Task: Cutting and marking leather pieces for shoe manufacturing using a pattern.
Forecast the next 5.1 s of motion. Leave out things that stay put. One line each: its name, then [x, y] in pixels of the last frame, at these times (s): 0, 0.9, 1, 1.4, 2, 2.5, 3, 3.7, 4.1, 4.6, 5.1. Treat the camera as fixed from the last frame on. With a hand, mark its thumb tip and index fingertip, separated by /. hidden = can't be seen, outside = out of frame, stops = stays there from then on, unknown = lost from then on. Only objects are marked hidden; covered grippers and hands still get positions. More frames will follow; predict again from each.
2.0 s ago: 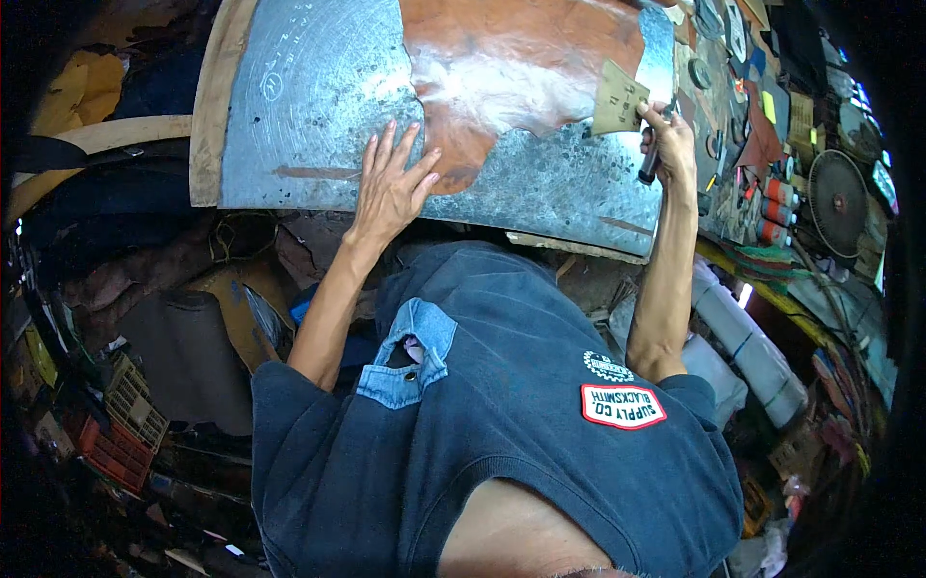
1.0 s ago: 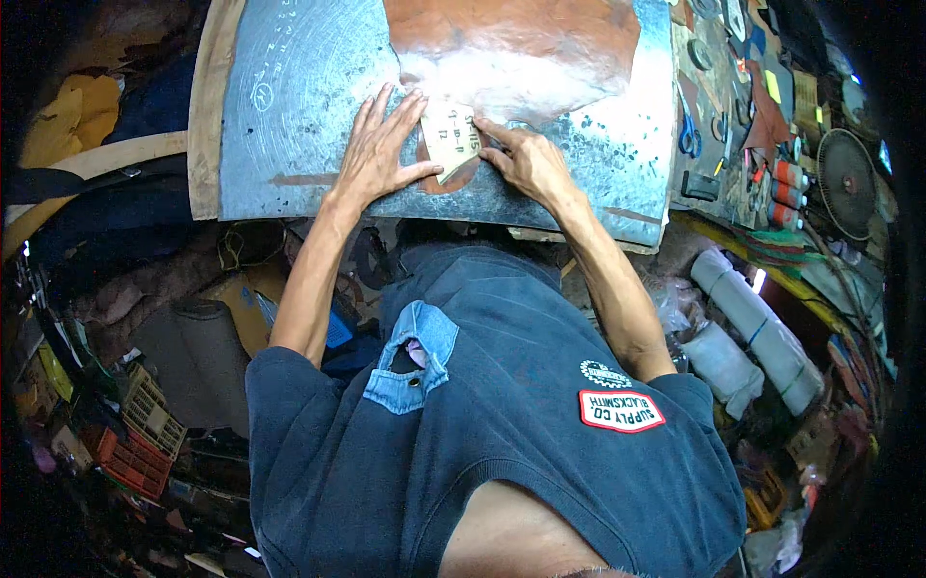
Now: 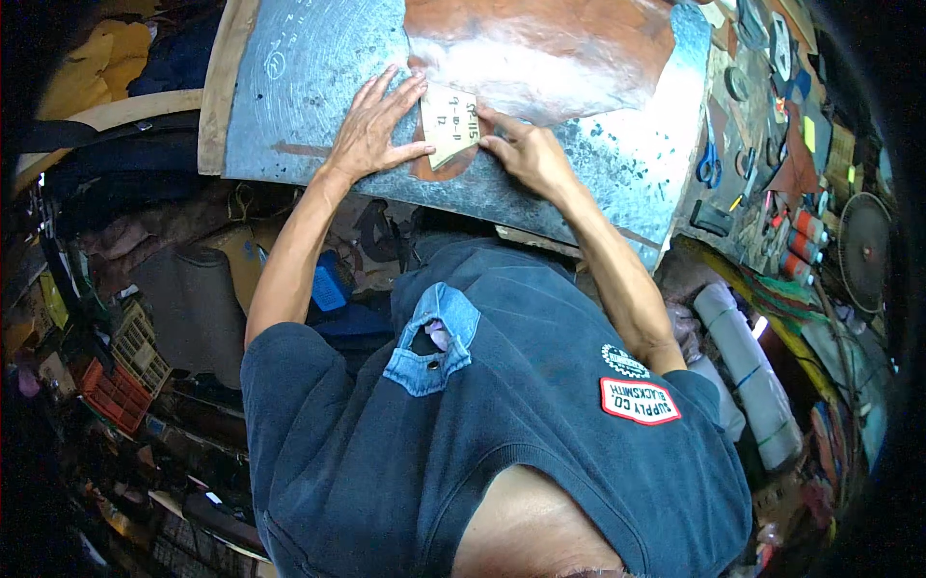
tan cardboard pattern with handwriting: [450, 124] [468, 130] [463, 137] hidden hidden hidden [478, 131] [472, 131] [463, 124] stops
dark-handled leather cutting knife: hidden [465, 214] [446, 180] [443, 100] [438, 95] [437, 108] [438, 160] [422, 236] [461, 87] [449, 87] [483, 101]
left hand: [430, 150]/[427, 82] [445, 142]/[446, 122] [461, 123]/[459, 108] [527, 113]/[524, 111] [528, 123]/[531, 122] [526, 119]/[532, 118] [439, 134]/[456, 125] [438, 131]/[448, 128] [455, 146]/[457, 109] stops
right hand: [494, 135]/[491, 112] [468, 229]/[472, 198] [449, 193]/[451, 163] [441, 115]/[446, 86] [438, 111]/[443, 88] [437, 114]/[439, 93] [444, 171]/[447, 148] [428, 234]/[425, 209] [473, 96]/[464, 77] [460, 90]/[450, 76] [493, 103]/[485, 90]

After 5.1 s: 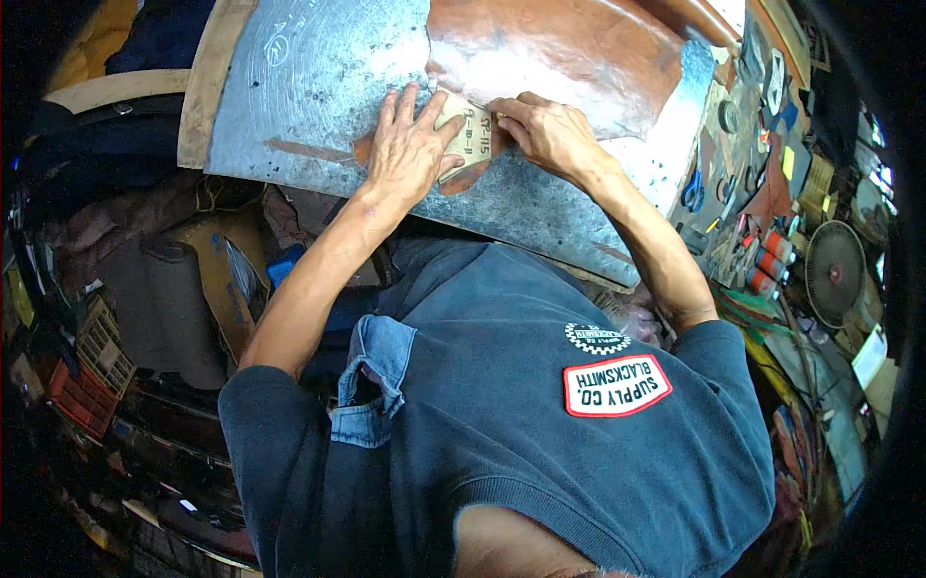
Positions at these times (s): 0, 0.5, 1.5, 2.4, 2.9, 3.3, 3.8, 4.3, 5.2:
dark-handled leather cutting knife: [496, 116] [523, 118] [495, 135] [464, 176] [463, 172] [491, 156] [517, 154] [526, 169] [476, 205]
left hand: [456, 157]/[460, 119] [455, 159]/[459, 119] [465, 155]/[474, 116] [446, 158]/[461, 118] [445, 156]/[462, 117] [447, 155]/[465, 133] [449, 155]/[467, 139] [458, 174]/[467, 120] [447, 160]/[463, 117]
right hand: [507, 119]/[498, 104] [533, 121]/[522, 106] [500, 150]/[505, 131] [491, 180]/[471, 169] [492, 175]/[470, 167] [522, 165]/[491, 151] [537, 153]/[520, 146] [533, 194]/[523, 171] [485, 162]/[484, 157]

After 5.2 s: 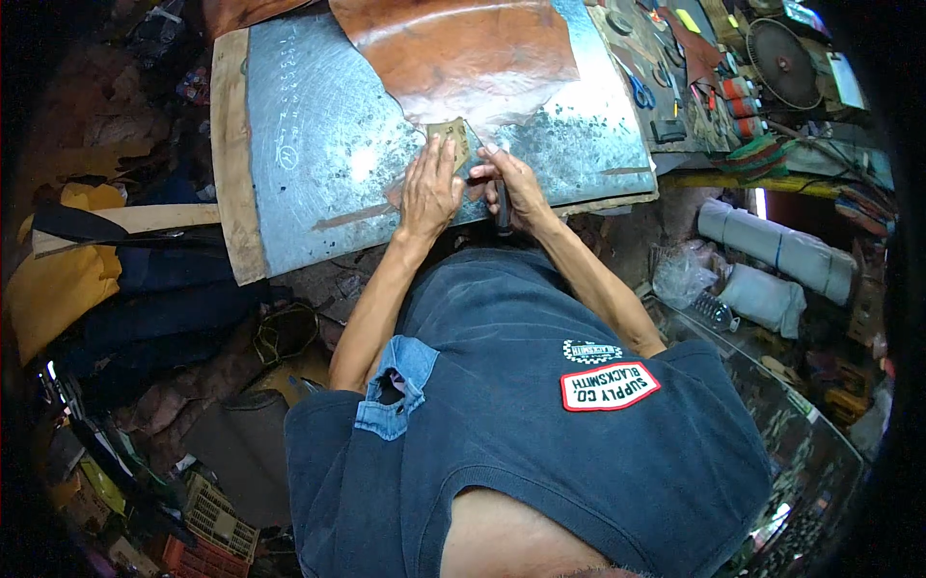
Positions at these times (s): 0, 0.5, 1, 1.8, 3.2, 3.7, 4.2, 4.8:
tan cardboard pattern with handwriting: [451, 140] [536, 142] [598, 112] [638, 26] stops
dark-handled leather cutting knife: [499, 195] [564, 188] [635, 123] [665, 39] [632, 127] [636, 143] [590, 138] [597, 136]
left hand: [458, 178]/[449, 139] [471, 193]/[444, 155] [470, 202]/[481, 173] [457, 214]/[448, 187] [468, 292]/[459, 292] [595, 125]/[585, 131] [583, 112]/[594, 131] [575, 94]/[587, 108]
right hand: [485, 158]/[482, 159] [555, 155]/[553, 146] [623, 118]/[620, 113] [646, 36]/[648, 42] [631, 115]/[623, 114] [646, 147]/[627, 135] [599, 150]/[572, 167] [614, 160]/[605, 169]

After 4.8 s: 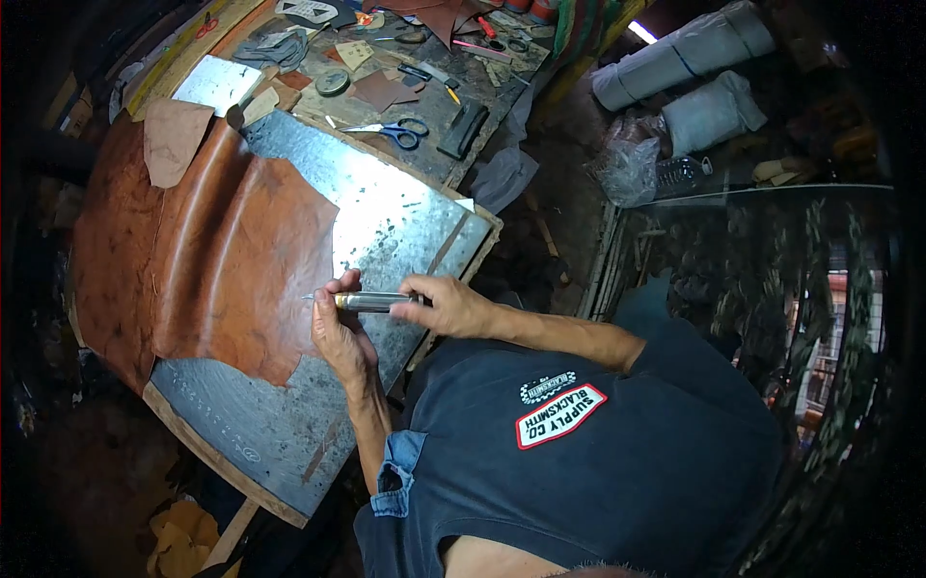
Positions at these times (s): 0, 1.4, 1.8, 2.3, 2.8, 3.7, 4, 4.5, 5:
dark-handled leather cutting knife: [369, 301] [392, 172] [374, 160] [351, 180] [349, 184] [349, 186] [349, 187] [366, 177] [375, 163]
dark brown cut leather pieces: [383, 91] [383, 91] [383, 91] [383, 91] [371, 95] [407, 28] [375, 57] [358, 61] [358, 61]
left hand: [318, 294]/[341, 282] [362, 160]/[374, 160] [347, 155]/[355, 153] [323, 172]/[335, 170] [324, 173]/[336, 175] [321, 173]/[333, 175] [320, 175]/[332, 175] [348, 154]/[356, 159] [363, 142]/[370, 145]
right hand: [398, 309]/[408, 308] [411, 146]/[410, 142] [393, 163]/[403, 167] [389, 142]/[395, 132] [377, 111]/[371, 78] [415, 12]/outside [383, 40]/[383, 19] [375, 108]/[375, 109] [361, 133]/[363, 138]

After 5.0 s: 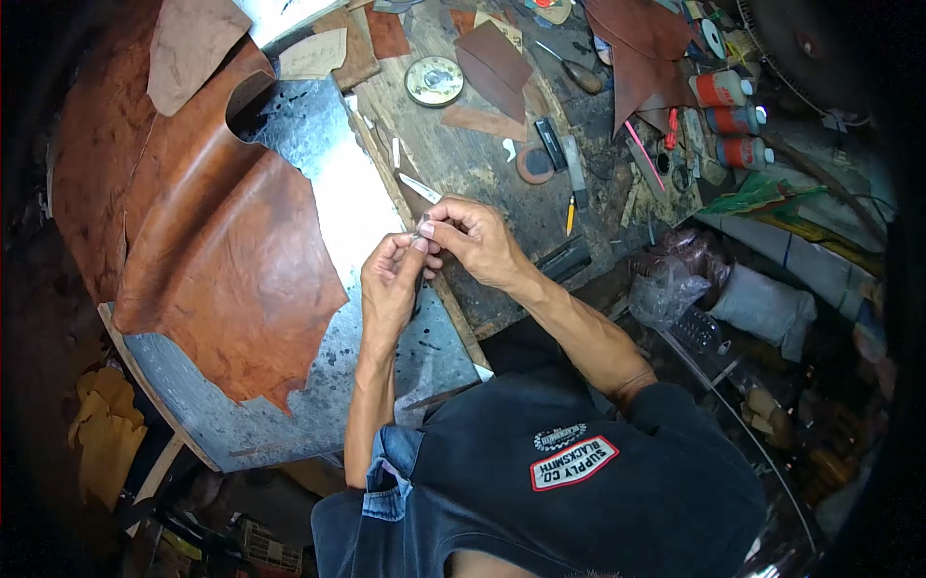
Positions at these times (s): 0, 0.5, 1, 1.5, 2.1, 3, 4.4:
dark-handled leather cutting knife: [418, 282] [406, 268] [395, 251] [366, 279] [336, 252] [378, 261] [393, 268]
left hand: [421, 238]/[428, 238] [384, 227]/[395, 225] [343, 226]/[357, 223] [318, 272]/[357, 231] [284, 236]/[321, 217] [329, 229]/[364, 216] [392, 267]/[399, 276]
right hand: [425, 227]/[423, 232] [423, 220]/[414, 209] [407, 299]/[409, 262] [384, 322]/[376, 265] [361, 274]/[360, 244] [401, 302]/[403, 278] [515, 151]/[523, 138]

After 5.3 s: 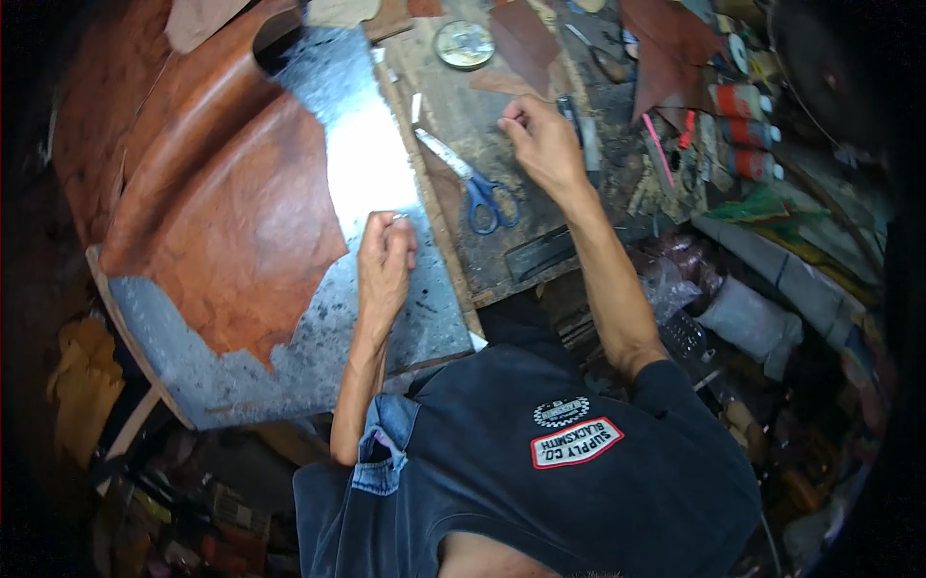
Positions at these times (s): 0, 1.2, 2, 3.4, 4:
dark-handled leather cutting knife: [399, 220] [430, 211] [426, 209] [427, 219] [404, 234]
left hand: [402, 218]/[407, 227] [429, 222]/[427, 224] [425, 218]/[429, 220] [426, 223]/[433, 227] [386, 195]/[394, 199]
right hand: [503, 122]/[509, 118] [433, 196]/[419, 197] [431, 198]/[415, 190] [430, 203]/[427, 214] [425, 263]/[430, 207]

